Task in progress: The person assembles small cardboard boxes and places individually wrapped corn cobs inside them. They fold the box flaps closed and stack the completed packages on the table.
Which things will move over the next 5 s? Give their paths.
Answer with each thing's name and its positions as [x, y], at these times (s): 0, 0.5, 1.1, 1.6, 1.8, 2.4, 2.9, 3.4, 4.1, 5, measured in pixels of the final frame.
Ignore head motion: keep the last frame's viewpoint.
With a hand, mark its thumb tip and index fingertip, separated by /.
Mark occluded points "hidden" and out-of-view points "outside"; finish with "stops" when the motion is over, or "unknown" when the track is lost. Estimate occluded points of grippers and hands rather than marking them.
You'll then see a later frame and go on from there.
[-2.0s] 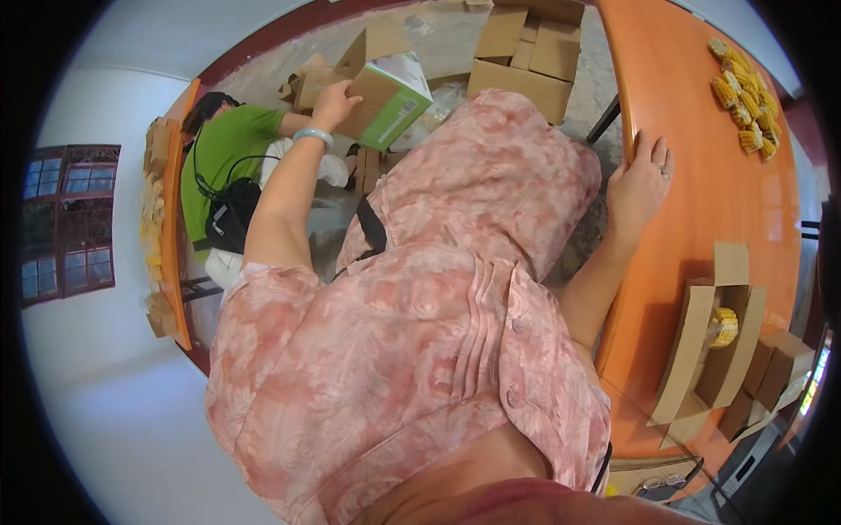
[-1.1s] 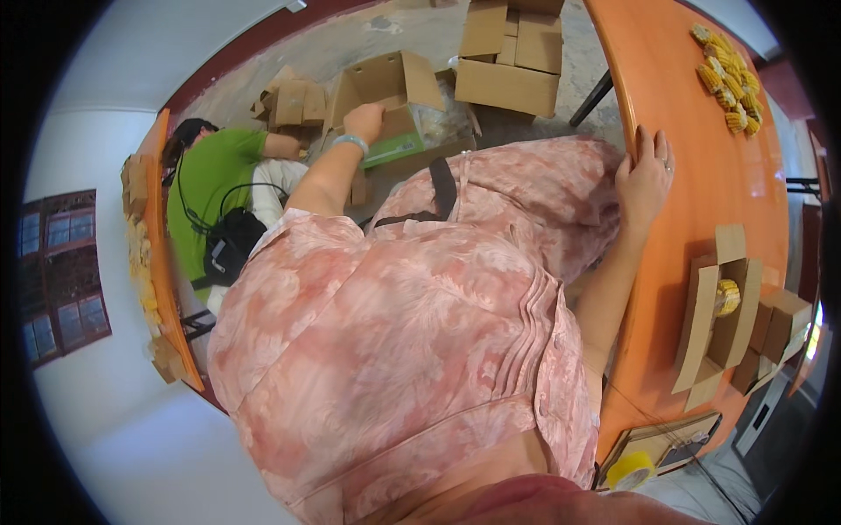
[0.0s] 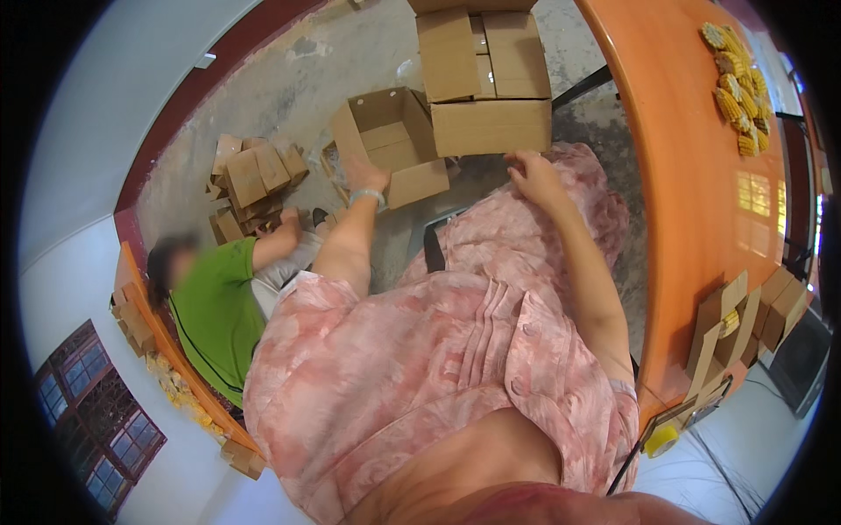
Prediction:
large cardboard carton: [486, 72] [486, 72] [486, 72] [485, 72] [478, 61] [487, 77] [506, 67] [503, 80] stops
small cardboard box: hidden hidden hidden hidden hidden [522, 81] [522, 81] [513, 83] [495, 73] [482, 106]
left hand: [383, 166]/[354, 157] [383, 197]/[376, 187] [384, 174]/[373, 170] [483, 108]/[494, 89] [474, 113]/[486, 94] [425, 91]/[417, 85] [510, 94]/[518, 58] [505, 102]/[511, 56] [474, 106]/[456, 43] [450, 126]/[429, 99]
right hand: [512, 169]/[510, 159] [514, 182]/[512, 175] [516, 148]/[515, 135] [495, 106]/[497, 96] [510, 93]/[512, 84] [523, 115]/[554, 95] [535, 149]/[549, 127] [541, 162]/[539, 157] [543, 129]/[545, 111] [537, 109]/[528, 108]

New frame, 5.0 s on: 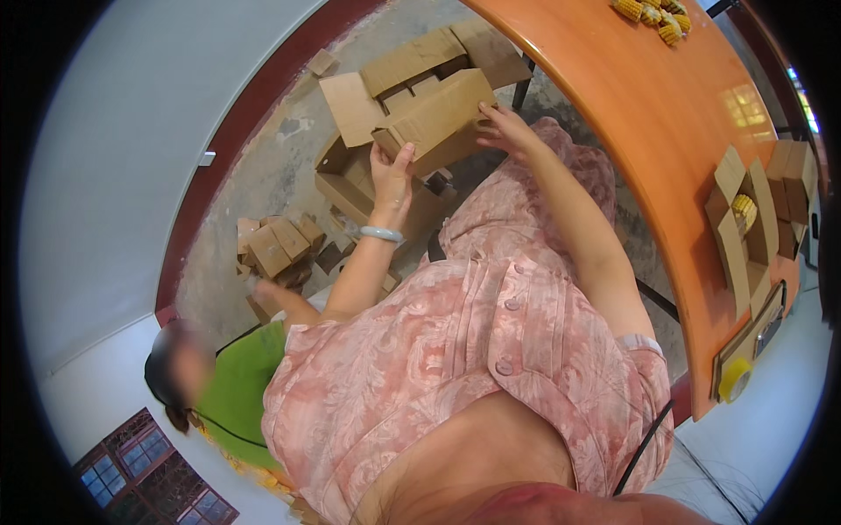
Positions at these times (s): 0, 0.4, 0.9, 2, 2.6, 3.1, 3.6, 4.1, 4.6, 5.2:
small cardboard box: [435, 121] [426, 105] [439, 117] [453, 117] [456, 129] [453, 127] [455, 117] [444, 101] [450, 108] [440, 115]
three wrapped corn cobs: hidden hidden hidden hidden [469, 134] [453, 131] [457, 118] [448, 102] [453, 109] [439, 116]
left hand: [409, 145]/[388, 131] [384, 143]/[407, 137] [392, 150]/[430, 147] [396, 120]/[432, 133] [452, 136]/[426, 135] [411, 129]/[417, 133] [401, 118]/[400, 118] [389, 82]/[384, 86] [442, 113]/[426, 107] [426, 126]/[448, 124]
right hand: [478, 104]/[478, 108] [470, 114]/[481, 84] [459, 135]/[464, 121] [502, 105]/[513, 110] [501, 142]/[497, 124] [488, 132]/[507, 120] [505, 119]/[513, 99] [497, 111]/[500, 90] [493, 114]/[498, 83] [484, 129]/[494, 132]

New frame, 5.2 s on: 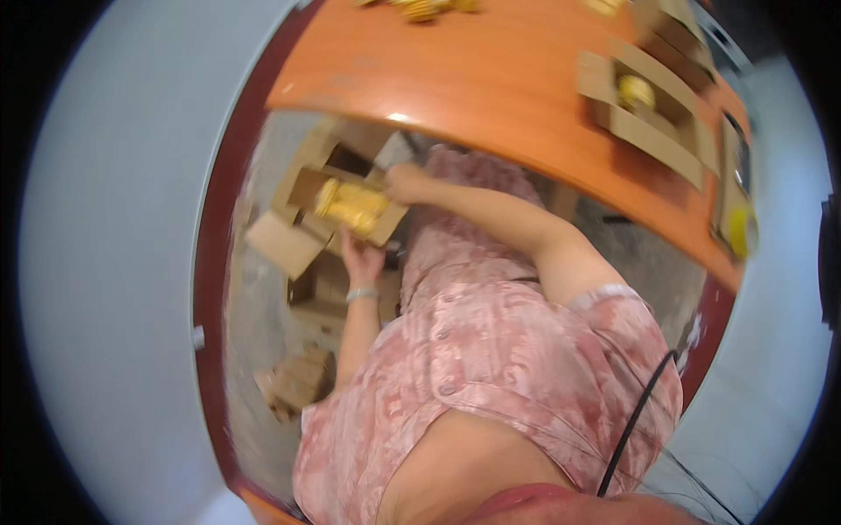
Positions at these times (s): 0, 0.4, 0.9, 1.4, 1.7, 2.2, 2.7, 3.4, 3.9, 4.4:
small cardboard box: [348, 207] [351, 206] [331, 80] [354, 8] [341, 18] [287, 74] [347, 158] [503, 59] [630, 277] [652, 365]
small cardboard box: [330, 197] [330, 197] [330, 197] [330, 197] [330, 197] [330, 197] [330, 197] [333, 200] [331, 184] [326, 180]
three wrapped corn cobs: [351, 206] [353, 208] [351, 85] [411, 18] [401, 16] [393, 21] stops
left hand: [342, 224]/[359, 211] [331, 248]/[361, 211] [311, 88]/[334, 88] outside/[344, 6] [337, 1]/[334, 26] [265, 101]/[304, 82] [326, 215]/[361, 165] [339, 204]/[330, 200] [351, 183]/[315, 193] [343, 183]/[329, 189]
right hand: [388, 196]/[399, 193] [400, 217]/[408, 216] [482, 154]/[470, 140] [530, 166]/[514, 156] [522, 168]/[507, 158] [478, 162]/[464, 146] [410, 184]/[397, 147] [556, 92]/[546, 76] [761, 231]/[765, 214] [634, 381]/[635, 378]

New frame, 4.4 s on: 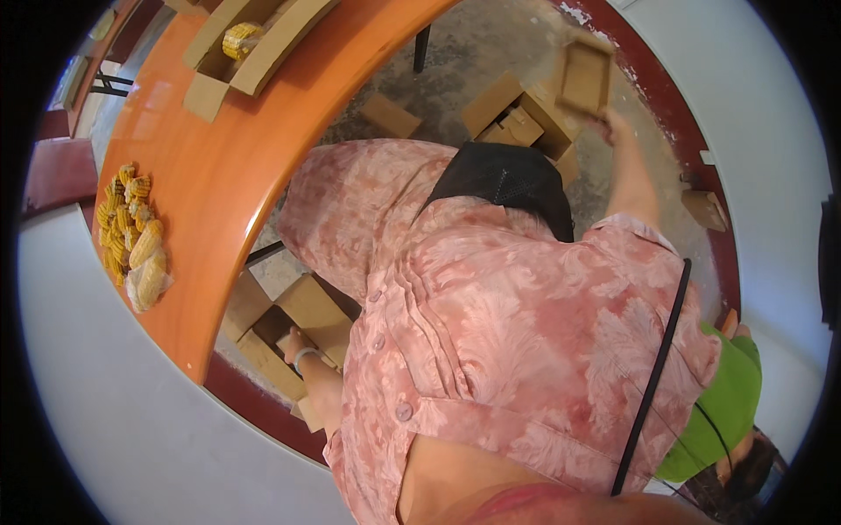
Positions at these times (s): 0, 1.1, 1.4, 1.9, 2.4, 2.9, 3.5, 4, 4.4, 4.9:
small cardboard box: [288, 344] [270, 367] [201, 332] [180, 248] [205, 212] [202, 221] stops
left hand: [294, 328]/[298, 340] [309, 425]/[290, 403] [257, 376]/[239, 330] [205, 309]/[202, 280] [212, 280]/[217, 256] [168, 398]/[153, 388] unknown
right hand: [593, 102]/[591, 100] [267, 308]/[236, 296] [238, 322]/[183, 284] [198, 232]/[184, 196] [207, 181]/[203, 189] [289, 200]/[260, 190] [762, 295]/[738, 297] [752, 206]/[719, 227] [434, 191]/[424, 185] [469, 173]/[460, 157]

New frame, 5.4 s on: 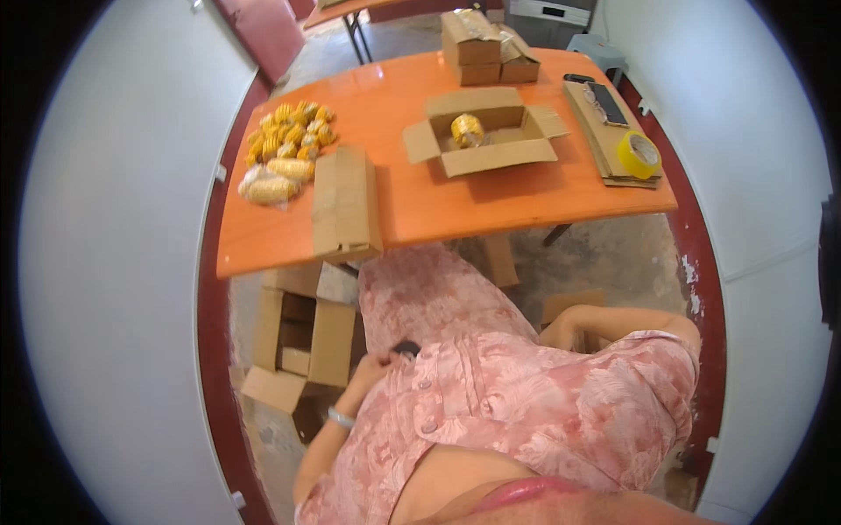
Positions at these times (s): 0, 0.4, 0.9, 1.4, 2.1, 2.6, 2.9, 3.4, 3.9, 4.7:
four wrapped corn cobs: hidden hidden hidden hidden hidden [356, 189] [356, 189] [346, 198] [340, 201] [351, 212]
left hand: [397, 363]/[397, 364] [410, 356]/[411, 355] [390, 329]/[386, 325] [333, 222]/[319, 201] [337, 201]/[325, 186] [378, 213]/[382, 197] [367, 213]/[352, 190] [299, 225]/[294, 198] [332, 230]/[328, 231] [355, 269]/[312, 242]
right hand: [561, 371]/[562, 369] [522, 327]/[519, 322] [371, 262]/[372, 255] [347, 212]/[345, 166] [377, 160]/[377, 145] [458, 153]/[459, 137] [432, 162]/[428, 140] [375, 206]/[377, 191] [370, 193]/[370, 182] [361, 157]/[361, 150]

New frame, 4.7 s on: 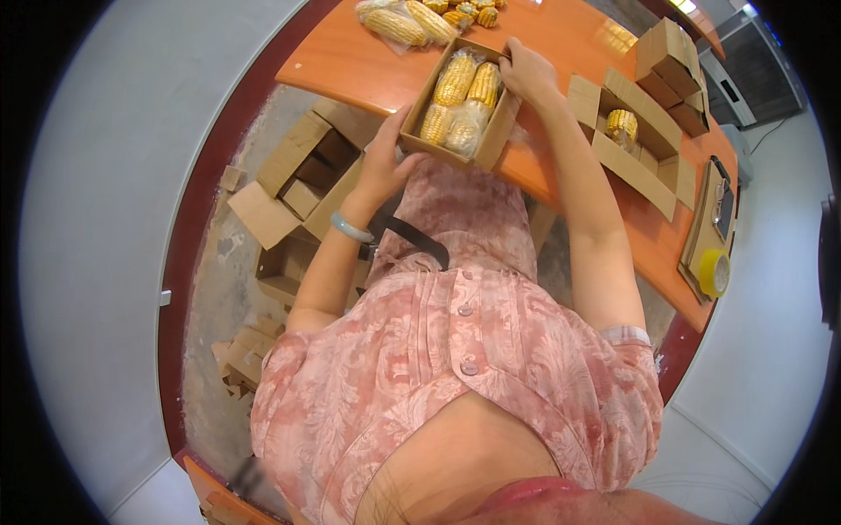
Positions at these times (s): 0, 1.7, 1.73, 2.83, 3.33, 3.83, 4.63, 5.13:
small cardboard box: [461, 105] [470, 50] [469, 50] [549, 111] [637, 229] [620, 365] [567, 343] hidden
four wrapped corn cobs: [461, 102] hidden hidden [460, 49] [466, 38] [465, 39] [461, 59] hidden
left hand: [428, 159]/[403, 104] [400, 21]/[427, 71] [396, 20]/[426, 71] [489, 187]/[458, 110] [451, 65]/[481, 60] [463, 63]/[484, 57] [357, 106]/[369, 90] [289, 209]/[290, 199]
right hand: [504, 60]/[507, 53] [501, 6]/[526, 12] [499, 4]/[523, 12] [592, 90]/[626, 74] [710, 245]/[722, 230] [639, 385]/[637, 386] [571, 357]/[583, 364] [511, 218]/[517, 211]

